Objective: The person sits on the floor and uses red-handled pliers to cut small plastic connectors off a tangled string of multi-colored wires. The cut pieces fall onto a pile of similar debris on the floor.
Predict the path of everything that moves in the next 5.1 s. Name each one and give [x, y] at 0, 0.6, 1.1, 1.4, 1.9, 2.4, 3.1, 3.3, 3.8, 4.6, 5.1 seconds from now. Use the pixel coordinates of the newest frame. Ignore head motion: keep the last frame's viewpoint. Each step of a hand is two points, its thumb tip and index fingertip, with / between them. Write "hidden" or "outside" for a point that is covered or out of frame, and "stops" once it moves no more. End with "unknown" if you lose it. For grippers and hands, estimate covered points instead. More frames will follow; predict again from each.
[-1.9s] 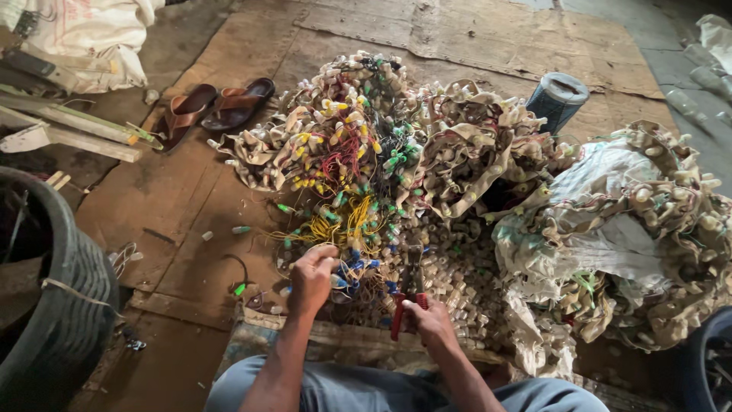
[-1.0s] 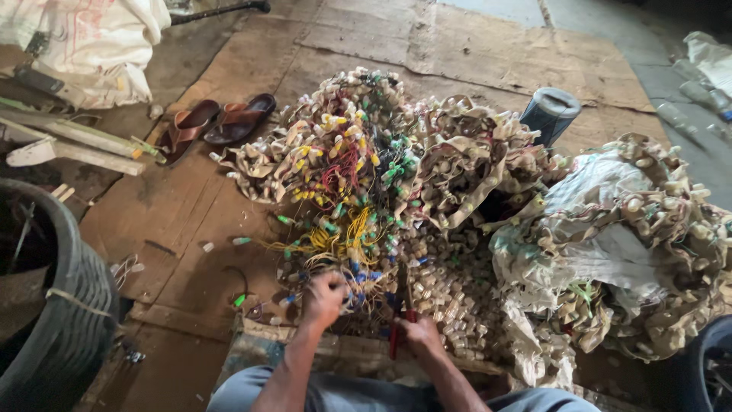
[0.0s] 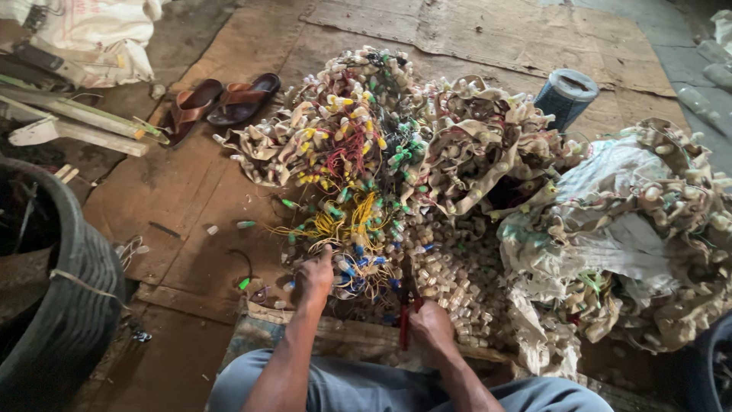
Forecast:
left hand: [328, 245]/[327, 265] [346, 258]/[349, 254] [368, 303]/[369, 302] [374, 281]/[368, 280] [376, 295]/[378, 288] [383, 288]/[380, 283] [379, 287]/[380, 287] [385, 291]/[385, 283] [374, 285]/[381, 278] stops
right hand: [408, 308]/[408, 317] [406, 309]/[408, 315] [404, 310]/[413, 304] [405, 303]/[418, 289] [395, 283]/[388, 279] [400, 281]/[396, 282] [405, 292]/[405, 274] [419, 280]/[431, 258] [401, 286]/[398, 277] [397, 289]/[395, 277] [394, 291]/[392, 279]

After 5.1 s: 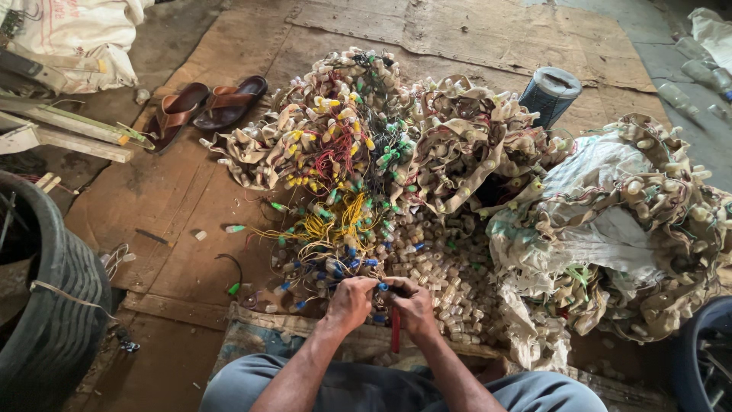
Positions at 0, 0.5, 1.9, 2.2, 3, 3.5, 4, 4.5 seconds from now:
left hand: [369, 290]/[376, 283] [371, 287]/[376, 279] [371, 290]/[376, 283] [369, 276]/[370, 272] [363, 267]/[364, 262] [357, 272]/[364, 268] [360, 268]/[362, 269] [364, 275]/[363, 265]
right hand: [385, 293]/[383, 281] [386, 292]/[385, 281] [387, 293]/[385, 279] [408, 316]/[419, 306] [391, 348]/[391, 337] [394, 339]/[392, 330] [384, 314]/[387, 329] [406, 299]/[406, 309]

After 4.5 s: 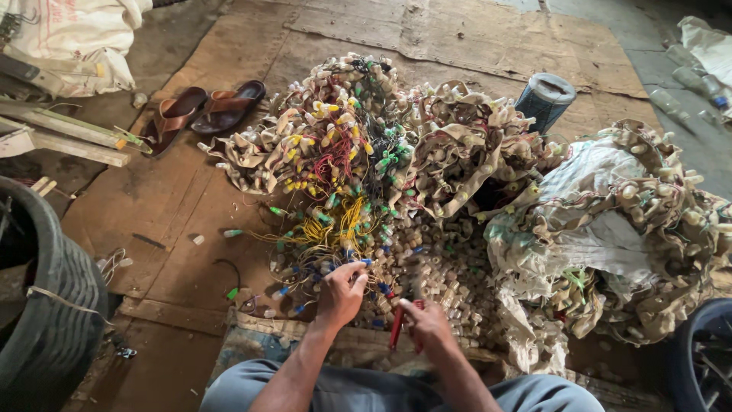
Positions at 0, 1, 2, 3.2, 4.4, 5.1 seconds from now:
red-handled pliers: [406, 304] [418, 297] [426, 297] [422, 306] [410, 294] [409, 287]
left hand: [363, 277]/[362, 266] [376, 295]/[386, 276] [369, 290]/[372, 280] [364, 299]/[363, 293] [374, 308]/[382, 301] [367, 301]/[378, 292]
right hand: [404, 300]/[405, 310] [417, 303]/[414, 302] [424, 304]/[420, 305] [419, 315]/[415, 309] [395, 299]/[402, 298] [393, 297]/[404, 283]

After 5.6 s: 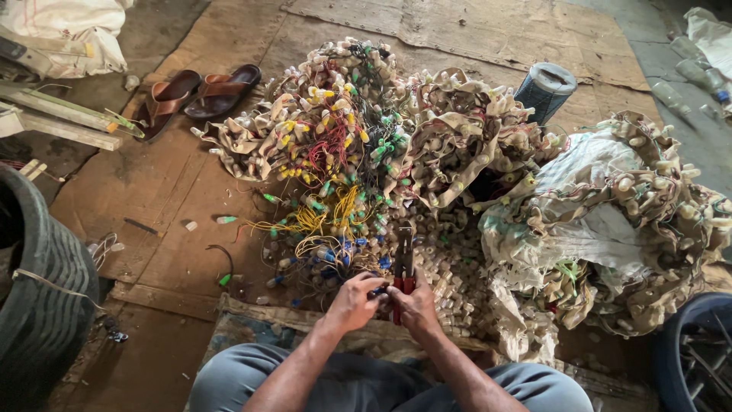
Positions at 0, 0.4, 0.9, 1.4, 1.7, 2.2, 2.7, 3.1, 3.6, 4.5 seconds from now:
red-handled pliers: [404, 275] [419, 271] [403, 293] [390, 318] [378, 315] [378, 310] [383, 310] [385, 304] stops
left hand: [376, 297]/[382, 280] [373, 294]/[382, 270] [364, 268]/[361, 263] [351, 260]/[351, 256] [351, 260]/[351, 255] [348, 263]/[351, 254] [340, 277]/[354, 261] [340, 273]/[353, 260] [345, 271]/[354, 259] [349, 271]/[353, 265]
right hand: [389, 285]/[399, 267] [402, 277]/[414, 267] [398, 288]/[403, 274] [386, 346]/[385, 316] [384, 358]/[376, 320] [386, 354]/[378, 315] [395, 352]/[384, 314] [384, 326]/[389, 331] [387, 326]/[391, 327] [391, 327]/[388, 314]

